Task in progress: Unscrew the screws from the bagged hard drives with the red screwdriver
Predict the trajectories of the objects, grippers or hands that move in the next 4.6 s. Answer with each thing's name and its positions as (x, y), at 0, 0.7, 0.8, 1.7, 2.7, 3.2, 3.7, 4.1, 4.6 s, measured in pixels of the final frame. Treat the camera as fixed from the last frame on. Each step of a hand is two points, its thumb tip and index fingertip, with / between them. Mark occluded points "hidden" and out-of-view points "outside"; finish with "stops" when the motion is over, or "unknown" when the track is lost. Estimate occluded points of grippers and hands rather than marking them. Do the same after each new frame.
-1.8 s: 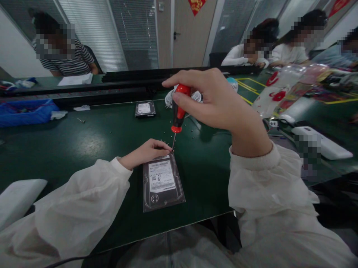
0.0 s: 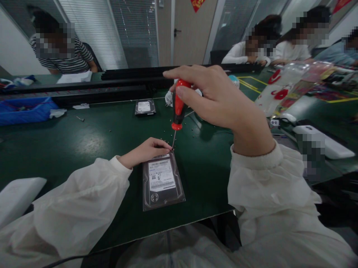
right hand: (173, 88)/(161, 81) (176, 86)/(162, 70) (171, 90)/(162, 78) (174, 87)/(162, 82) (172, 91)/(160, 82) (169, 91)/(162, 86) (176, 87)/(164, 83) (180, 90)/(163, 81) (172, 96)/(166, 86)

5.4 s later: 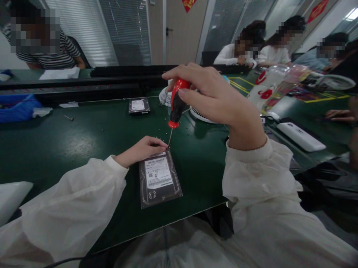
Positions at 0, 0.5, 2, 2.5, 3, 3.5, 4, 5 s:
right hand: (173, 88)/(162, 83) (168, 93)/(164, 90) (168, 89)/(165, 89) (175, 87)/(161, 83) (169, 89)/(165, 89) (174, 90)/(165, 88) (169, 90)/(168, 92) (176, 91)/(171, 96)

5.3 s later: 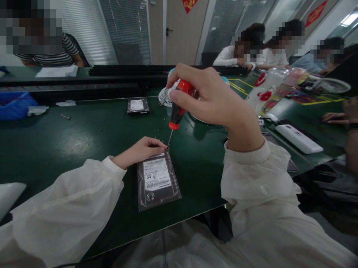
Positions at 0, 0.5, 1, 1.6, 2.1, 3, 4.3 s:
red and black screwdriver: (177, 115) (178, 116) (177, 115) (178, 114) (176, 116) (203, 134) (191, 156)
left hand: (167, 150)/(168, 151) (168, 150)/(168, 150) (167, 150)/(168, 151) (167, 150)/(168, 151) (167, 150)/(168, 151) (163, 143)/(163, 143) (160, 133)/(161, 134)
right hand: (173, 94)/(170, 95) (172, 93)/(173, 97) (174, 94)/(168, 93) (172, 92)/(168, 94) (165, 98)/(170, 96) (202, 136)/(210, 128) (193, 163)/(196, 160)

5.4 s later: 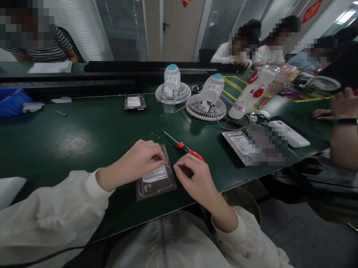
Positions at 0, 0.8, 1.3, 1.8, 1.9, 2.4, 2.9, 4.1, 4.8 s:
red and black screwdriver: (185, 148) (185, 148) (185, 148) (185, 148) (185, 148) (185, 148) (184, 147) (191, 115) (186, 121)
left hand: (164, 162)/(162, 163) (166, 163)/(166, 167) (167, 162)/(165, 166) (166, 163)/(165, 166) (167, 163)/(166, 166) (166, 159)/(167, 163) (180, 194)/(178, 180) (176, 190)/(175, 170) (175, 188)/(173, 166)
right hand: (176, 166)/(174, 171) (180, 160)/(179, 166) (181, 160)/(180, 167) (182, 161)/(181, 167) (182, 161)/(181, 167) (187, 158)/(185, 165) (187, 157)/(194, 154) (201, 101)/(205, 78) (180, 117)/(198, 90)

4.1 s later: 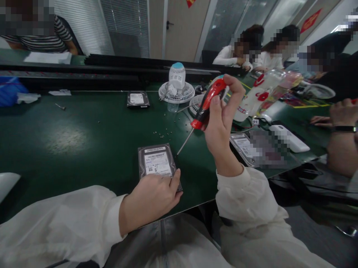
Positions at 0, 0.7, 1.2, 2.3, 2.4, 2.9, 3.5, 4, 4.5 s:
red and black screwdriver: (202, 115) (199, 121) (197, 124) (192, 130) (192, 128) (193, 127) (193, 128) (192, 126) (196, 127)
right hand: (214, 101)/(220, 77) (192, 116)/(216, 89) (189, 119)/(214, 87) (190, 112)/(184, 100) (193, 115)/(178, 100) (189, 114)/(185, 95) (190, 114)/(183, 91) (192, 111)/(177, 86) (195, 107)/(181, 87)

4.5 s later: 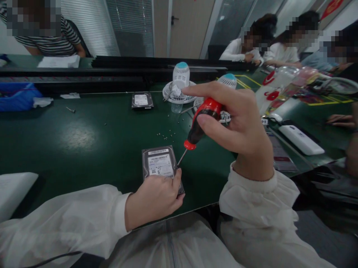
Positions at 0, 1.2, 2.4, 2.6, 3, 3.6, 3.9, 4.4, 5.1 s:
red and black screwdriver: (196, 132) (187, 133) (192, 133) (193, 133) (196, 135) stops
right hand: (195, 115)/(181, 94) (182, 126)/(168, 115) unknown

